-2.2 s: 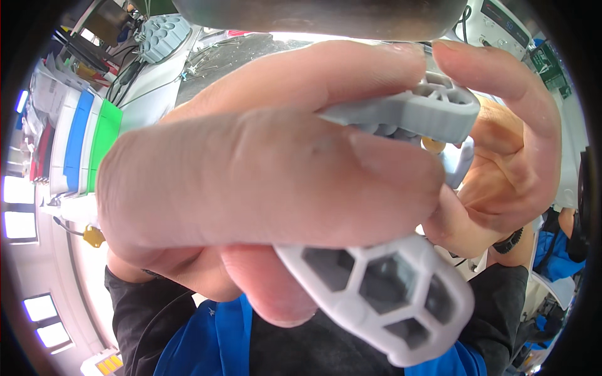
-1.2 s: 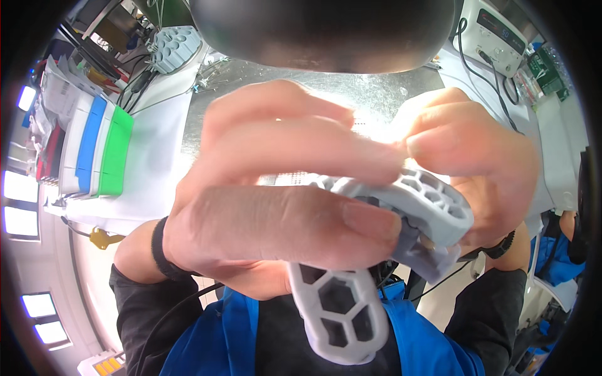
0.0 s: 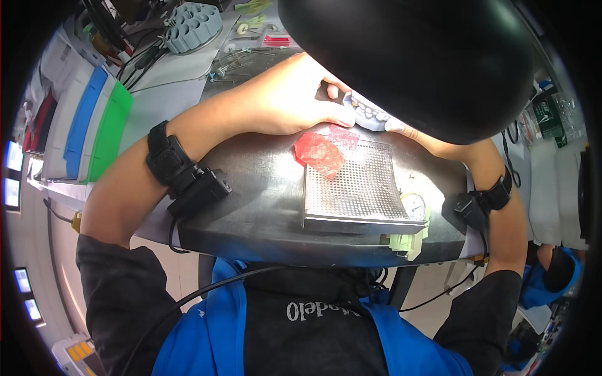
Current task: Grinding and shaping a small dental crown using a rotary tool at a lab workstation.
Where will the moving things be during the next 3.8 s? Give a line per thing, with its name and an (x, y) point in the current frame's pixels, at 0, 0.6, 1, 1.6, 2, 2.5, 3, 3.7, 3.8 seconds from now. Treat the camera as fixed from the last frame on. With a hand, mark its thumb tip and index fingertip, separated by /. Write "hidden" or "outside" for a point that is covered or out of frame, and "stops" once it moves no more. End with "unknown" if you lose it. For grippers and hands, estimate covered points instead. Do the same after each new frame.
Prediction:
red articulating film sheet: (319, 153) (324, 144) (334, 116) (339, 103) (338, 101) (340, 98) (342, 99) (337, 101) (337, 99)
left hand: (347, 123)/(347, 106) (318, 120)/(312, 117) (327, 96)/(324, 86) (327, 99)/(334, 74) (323, 108)/(343, 73) (351, 129)/(367, 101) (348, 130)/(369, 103) (324, 89)/(325, 73) (323, 86)/(325, 69)
right hand: (396, 132)/(389, 114) (394, 129)/(386, 108) (400, 127)/(393, 103) (397, 126)/(388, 103) stops

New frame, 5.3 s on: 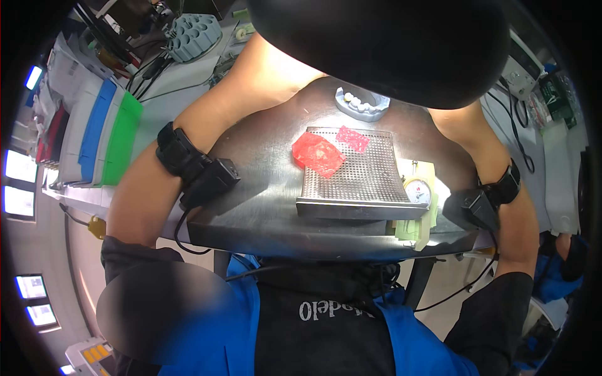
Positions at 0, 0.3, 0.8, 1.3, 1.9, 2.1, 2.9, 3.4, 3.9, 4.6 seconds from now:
rotary handpiece: hidden hidden hidden hidden hidden (417, 105) (441, 132) (458, 170) (467, 169) (455, 170)
small grey grinding wheel bit: hidden hidden hidden hidden hidden hidden hidden (441, 207) (458, 213) (422, 204)
left hand: (339, 71)/(332, 55) (194, 48)/(190, 37) (54, 122)/(56, 138) (82, 109)/(80, 104) (339, 103)/(353, 86) (334, 97)/(348, 81) (361, 132)/(367, 110) (387, 199)/(401, 159) (391, 216)/(405, 172) (389, 195)/(404, 180)
right hand: (410, 85)/(402, 72) (434, 57)/(429, 42) (443, 48)/(440, 37) (430, 64)/(434, 50) (397, 87)/(403, 73) (401, 108)/(401, 90) (417, 128)/(421, 111) (421, 179)/(439, 143) (425, 182)/(440, 138) (424, 194)/(432, 139)

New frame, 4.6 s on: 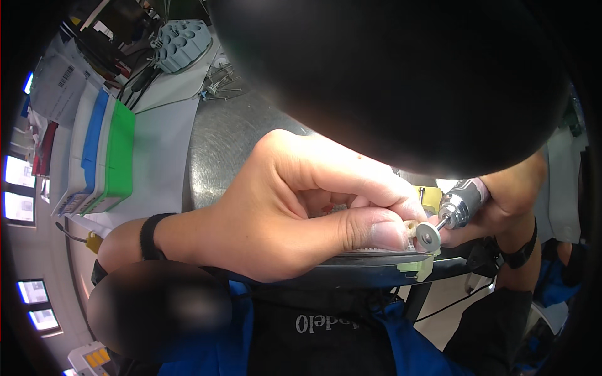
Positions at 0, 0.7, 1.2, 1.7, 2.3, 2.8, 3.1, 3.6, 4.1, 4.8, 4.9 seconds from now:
small dental crown: (411, 227) (413, 215) (409, 223) (406, 225) (401, 228) (403, 229) (403, 229) (403, 228) (407, 220) (403, 230) (400, 230)
rotary handpiece: (464, 200) (471, 200) (459, 197) (454, 202) (452, 203) (463, 196) (457, 201) (457, 197) (460, 192) (454, 197) (450, 203)
small grey grinding wheel bit: (427, 237) (449, 235) (424, 234) (418, 238) (413, 237) (429, 231) (418, 236) (419, 229) (429, 222) (417, 228) (412, 237)
left hand: (393, 245)/(411, 225) (387, 223)/(399, 211) (385, 228)/(396, 211) (381, 234)/(391, 217) (382, 237)/(389, 221) (387, 239)/(392, 219) (387, 232)/(391, 219) (388, 236)/(389, 222) (390, 228)/(398, 214) (385, 241)/(387, 224) (384, 239)/(386, 224)
right hand: (429, 224)/(441, 167) (428, 198)/(456, 162) (431, 216)/(438, 167) (427, 220)/(432, 165) (424, 219)/(431, 169) (428, 212)/(444, 166) (434, 217)/(444, 168) (433, 222)/(441, 166) (431, 220)/(429, 179) (426, 230)/(435, 171) (426, 231)/(435, 173)

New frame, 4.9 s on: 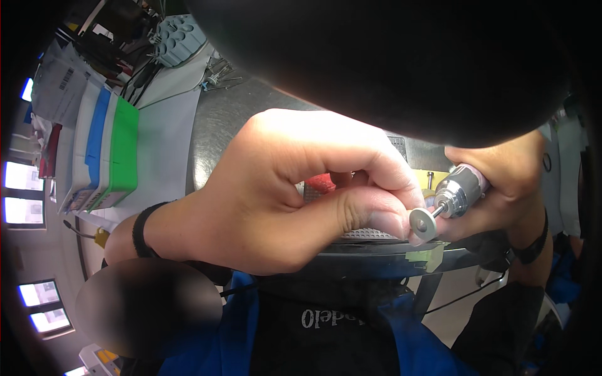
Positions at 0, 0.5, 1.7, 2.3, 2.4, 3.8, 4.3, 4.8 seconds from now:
small dental crown: (409, 217) (411, 207) (394, 164) hidden hidden (301, 96) stops
rotary handpiece: (462, 189) (469, 180) (468, 166) (419, 130) (417, 130) (380, 82) (384, 83) (385, 87)
small grey grinding wheel bit: (422, 225) (428, 213) (429, 190) hidden hidden hidden hidden hidden
left hand: (392, 225)/(394, 209) (391, 207)/(392, 193) (374, 176)/(375, 150) (375, 156)/(379, 137) (377, 153)/(379, 134) (215, 49)/(195, 57) (287, 82)/(264, 76) (295, 86)/(278, 77)
right hand: (437, 218)/(446, 156) (444, 205)/(442, 155) (441, 183)/(445, 137) (424, 137)/(435, 106) (422, 139)/(435, 106) (421, 117)/(431, 98) (420, 120)/(430, 104) (414, 131)/(422, 109)

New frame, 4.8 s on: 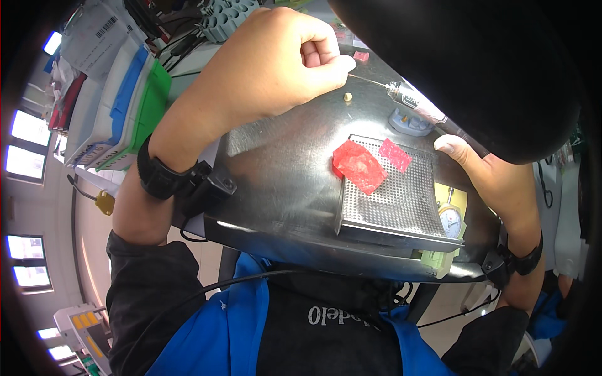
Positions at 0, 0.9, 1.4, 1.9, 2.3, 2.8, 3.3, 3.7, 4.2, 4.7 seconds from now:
rotary handpiece: (423, 106) (424, 109) (419, 110) (427, 137) (444, 147) (448, 153) (453, 159) (456, 163) (461, 171) (464, 168)
thin tan cutting disc bit: (347, 73) (374, 84) (369, 92) hidden hidden hidden hidden hidden (422, 173) (433, 172)
left hand: (347, 87)/(330, 75) (365, 65)/(365, 58) (98, 42)/(97, 32) (386, 176)/(381, 107) (429, 171)/(413, 148) (338, 73)/(331, 65) (349, 98)/(361, 76) (404, 154)/(407, 133) (422, 174)/(432, 159) (431, 182)/(442, 161)
right hand: (443, 149)/(450, 132) (446, 152)/(450, 119) (444, 156)/(454, 123) (439, 174)/(452, 140) (460, 156)/(467, 148) (470, 113)/(482, 108) (451, 156)/(455, 136) (454, 163)/(452, 146) (450, 190)/(466, 152) (465, 169)/(480, 153)

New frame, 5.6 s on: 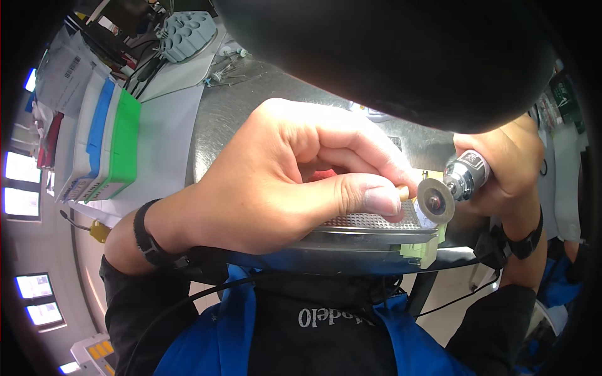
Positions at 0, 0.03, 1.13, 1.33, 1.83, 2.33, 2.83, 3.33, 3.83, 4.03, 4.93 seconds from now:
small dental crown: (403, 193) (402, 193) (403, 193) (402, 196) (402, 205) (403, 206) (404, 205) (403, 207) (403, 205) stops
thin tan cutting disc bit: (435, 200) (435, 199) (443, 201) (440, 209) (421, 208) (421, 208) (425, 206) (423, 206) (424, 204) (424, 204) (442, 201)
left hand: (385, 202)/(392, 187) (384, 203)/(391, 188) (382, 204)/(392, 182) (384, 207)/(390, 189) (382, 211)/(391, 193) (388, 215)/(392, 195) (386, 214)/(392, 194) (384, 212)/(392, 193) (387, 210)/(393, 190) (391, 209)/(394, 189) (386, 209)/(393, 191)
right hand: (437, 169)/(456, 143) (435, 169)/(455, 141) (432, 183)/(449, 140) (426, 200)/(453, 147) (417, 206)/(451, 141) (413, 204)/(452, 142) (418, 204)/(452, 143) (418, 204)/(452, 148) (413, 208)/(457, 153) (412, 206)/(460, 156) (423, 199)/(452, 151)

